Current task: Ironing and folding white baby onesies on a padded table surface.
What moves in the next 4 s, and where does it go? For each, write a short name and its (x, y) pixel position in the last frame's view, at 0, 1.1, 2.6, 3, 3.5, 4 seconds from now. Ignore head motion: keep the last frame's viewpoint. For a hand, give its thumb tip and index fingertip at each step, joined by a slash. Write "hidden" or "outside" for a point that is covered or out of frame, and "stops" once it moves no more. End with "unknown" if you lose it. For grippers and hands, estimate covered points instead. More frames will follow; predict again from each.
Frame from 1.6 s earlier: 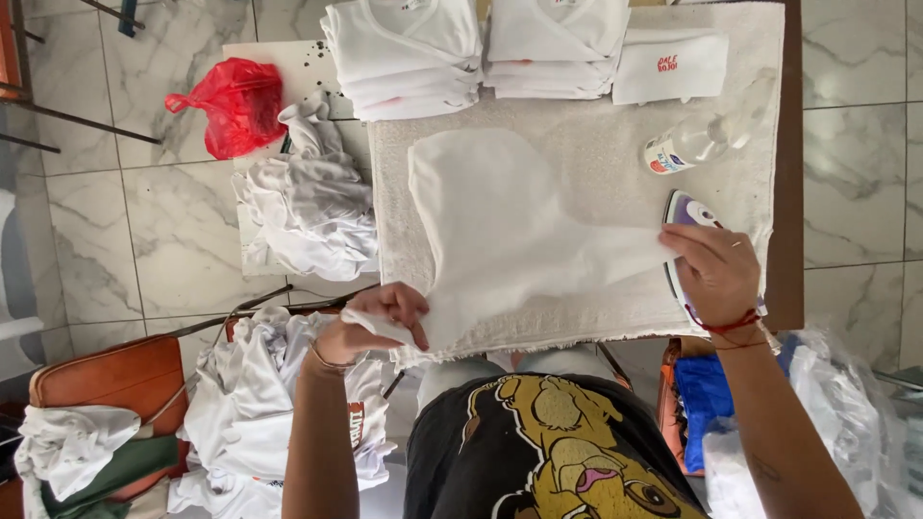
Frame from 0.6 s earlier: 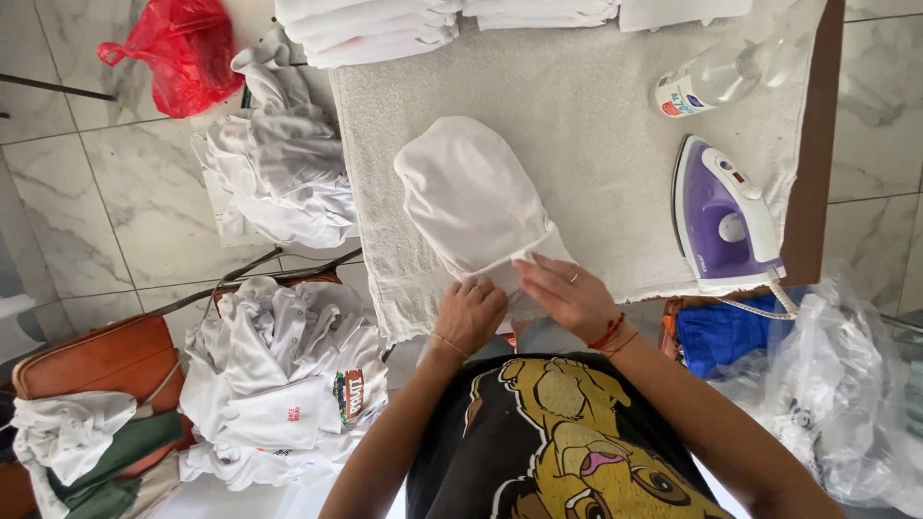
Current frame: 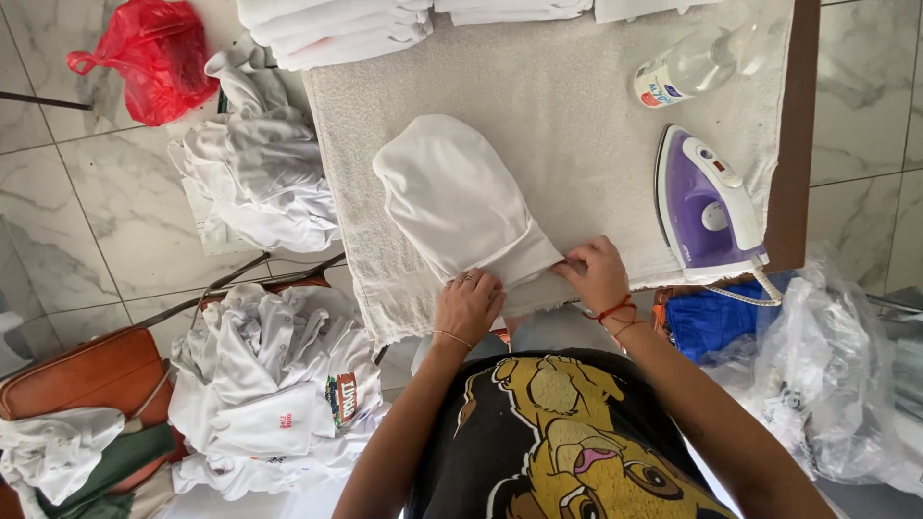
white baby onesie: (461, 205) (438, 201) (468, 226) (456, 229) (459, 219) (452, 206)
left hand: (501, 292)/(494, 288) (447, 214)/(408, 180) (393, 233)/(405, 235) (430, 258)/(431, 259) (459, 279)/(453, 273) (391, 219)/(388, 222)
right hand: (551, 267)/(569, 259) (450, 220)/(447, 171) (503, 166)/(510, 174) (492, 223)/(468, 216) (515, 239)/(518, 232) (479, 168)/(502, 162)

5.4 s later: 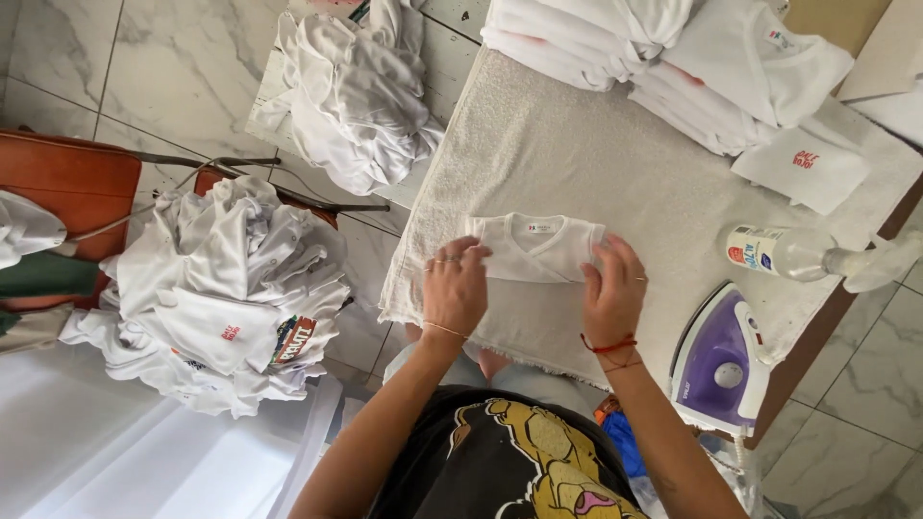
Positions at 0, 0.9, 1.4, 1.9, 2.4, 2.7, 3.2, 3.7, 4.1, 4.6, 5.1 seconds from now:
white baby onesie: (534, 249) (534, 247) (528, 247) (629, 28) outside outside outside outside outside outside outside
white baby onesie with orange print: hidden hidden (355, 106) (355, 106) (355, 106) (355, 106) (355, 106) (355, 106) (355, 106) (359, 106) (412, 89)
stack of folded white onesies: (577, 26) (577, 26) (577, 26) (577, 26) (577, 26) (577, 26) outside outside outside outside outside
left hand: (482, 263)/(486, 253) (487, 234)/(465, 234) (485, 232)/(460, 233) outside (413, 46)/(414, 44) (354, 137)/(332, 94) (351, 119)/(338, 78) (503, 35)/outside (494, 45)/outside (366, 122)/(325, 106) (422, 149)/(421, 121)
right hand: (584, 264)/(595, 247) (579, 233)/(596, 240) (582, 220)/(596, 233) (719, 21)/(741, 18) outside outside outside (569, 1)/outside outside outside (407, 153)/(431, 55)

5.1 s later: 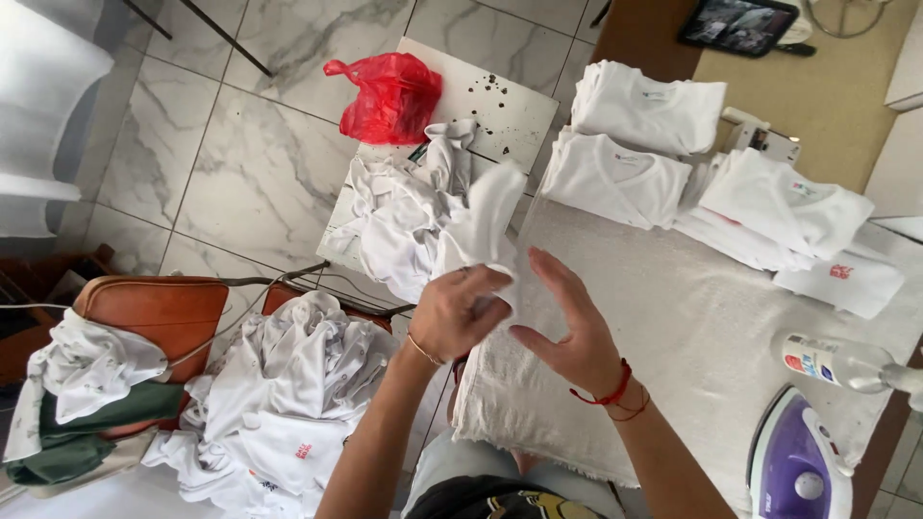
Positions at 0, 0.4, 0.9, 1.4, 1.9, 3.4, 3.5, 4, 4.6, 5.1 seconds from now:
white baby onesie with orange print: (479, 238) (618, 380) (616, 418) (667, 456) (670, 499) (612, 342) (609, 344) (609, 358) (613, 374) (622, 372)
left hand: (510, 308)/(510, 288) (581, 379)/(575, 361) (746, 477)/(723, 466) (667, 496)/(701, 486) outside (581, 403)/(585, 397) (620, 441)/(624, 443) (642, 491)/(629, 478) (719, 336)/(698, 323) (736, 340)/(739, 323)
right hand: (510, 326)/(531, 259) (716, 444)/(732, 421) (826, 459)/(864, 456) outside outside (661, 423)/(678, 403) (657, 423)/(675, 403) (714, 448)/(709, 440) stops

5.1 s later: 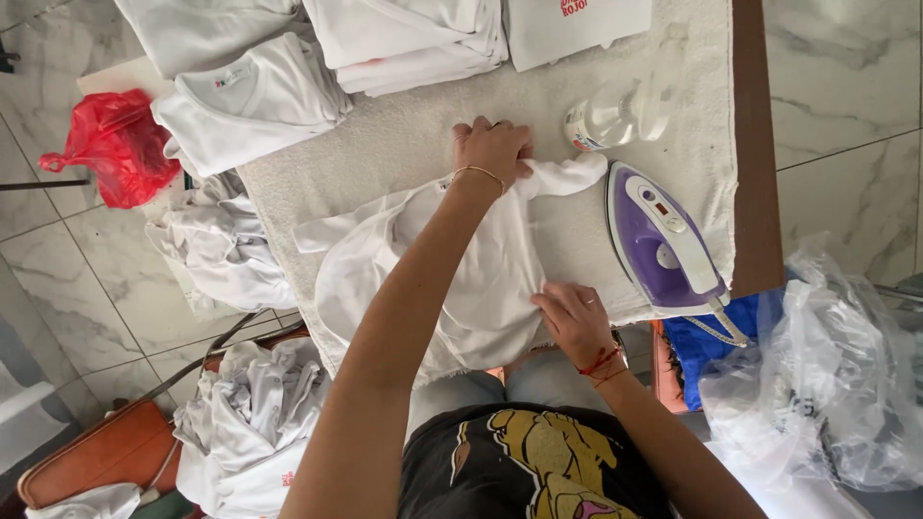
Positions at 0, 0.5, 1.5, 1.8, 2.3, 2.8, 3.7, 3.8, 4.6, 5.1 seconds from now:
white baby onesie with orange print: (469, 267) (455, 263) (421, 271) (417, 276) (400, 294) (399, 295) (408, 289) (420, 284) (403, 326) (398, 309)
purple and white iron: (662, 241) (662, 241) (472, 267) (467, 237) (462, 265) (474, 281) (622, 275) (630, 261) (619, 264) (592, 263)
left hand: (528, 175)/(518, 156) (453, 185)/(441, 187) (421, 172)/(416, 167) (422, 192)/(415, 181) (368, 250)/(369, 240) (404, 351)/(393, 352) (465, 209)/(442, 181) (486, 190)/(462, 168) (400, 271)/(388, 260) (520, 304)/(521, 258)
right hand: (544, 300)/(533, 298) (654, 269)/(659, 255) (451, 287)/(477, 246) (446, 244)/(474, 202) (443, 279)/(469, 234) (459, 299)/(454, 257) (625, 291)/(624, 245) (621, 270)/(628, 221) (501, 258)/(504, 244) (575, 260)/(601, 224)

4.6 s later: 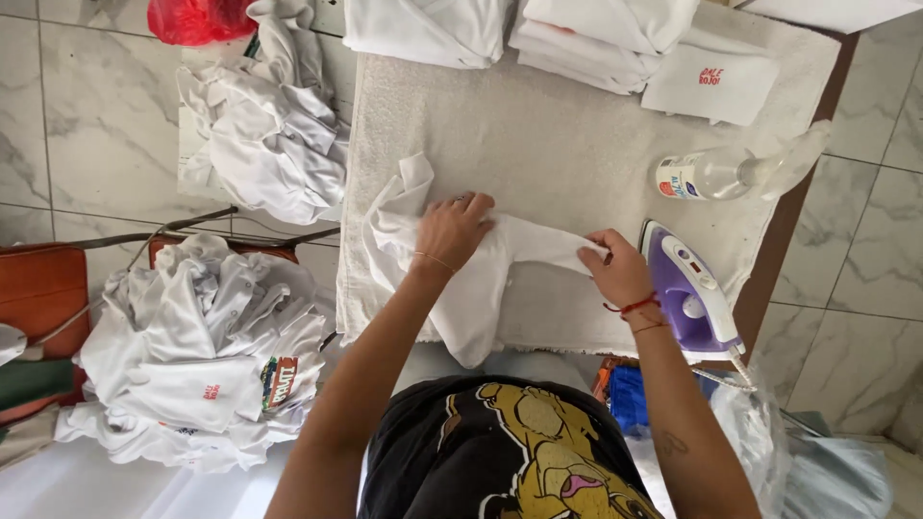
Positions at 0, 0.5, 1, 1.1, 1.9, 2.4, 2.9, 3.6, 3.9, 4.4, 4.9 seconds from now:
white baby onesie with orange print: (464, 274) (457, 258) (454, 270) (460, 268) (439, 262) (476, 261) (476, 237) (563, 266) (639, 160) (472, 186) (476, 198)
purple and white iron: (691, 291) (671, 282) (546, 250) (548, 283) (647, 264) (660, 291) stops
left hand: (489, 222)/(487, 206) (576, 297)/(598, 257) (489, 215)/(468, 209) (489, 213)/(471, 208) (494, 227)/(482, 219) (427, 214)/(422, 188) (400, 204)/(381, 190) (518, 215)/(547, 180) (527, 131)/(492, 131) (441, 283)/(446, 280) (493, 309)/(494, 312)
right hand: (583, 249)/(586, 240) (658, 274)/(687, 253) (528, 242)/(548, 212) (532, 273)/(552, 242) (645, 259)/(696, 219) (558, 228)/(567, 221) (521, 190)/(524, 181) (608, 264)/(597, 208) (836, 189)/(833, 180) (560, 306)/(545, 294) (768, 145)/(808, 112)

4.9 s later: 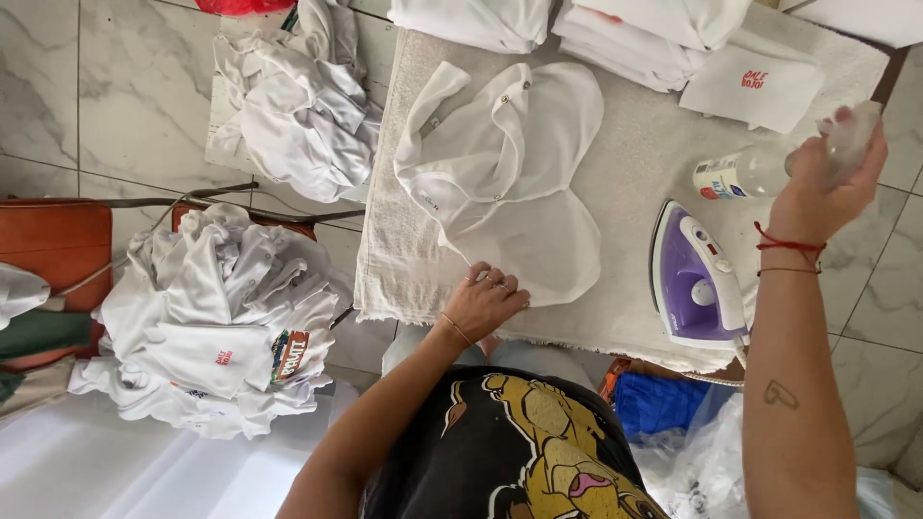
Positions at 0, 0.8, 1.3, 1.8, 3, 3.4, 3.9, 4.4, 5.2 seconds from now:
purple and white iron: (698, 278) (698, 278) (698, 278) (698, 278) (550, 261) (530, 276) (483, 278) (560, 298) (577, 275)
clear spray bottle: (757, 170) (664, 393) (627, 383) hidden (720, 156) stops
left hand: (515, 293)/(516, 296) (489, 358)/(484, 353) (452, 311)/(444, 316) (452, 230)/(439, 239) (453, 232)/(431, 241) (448, 237)/(424, 245) (430, 234)/(414, 235) (433, 236)/(417, 235) (517, 307)/(517, 314)
right hand: (818, 143)/(866, 109) (627, 346)/(633, 341) (589, 341)/(591, 327) unknown

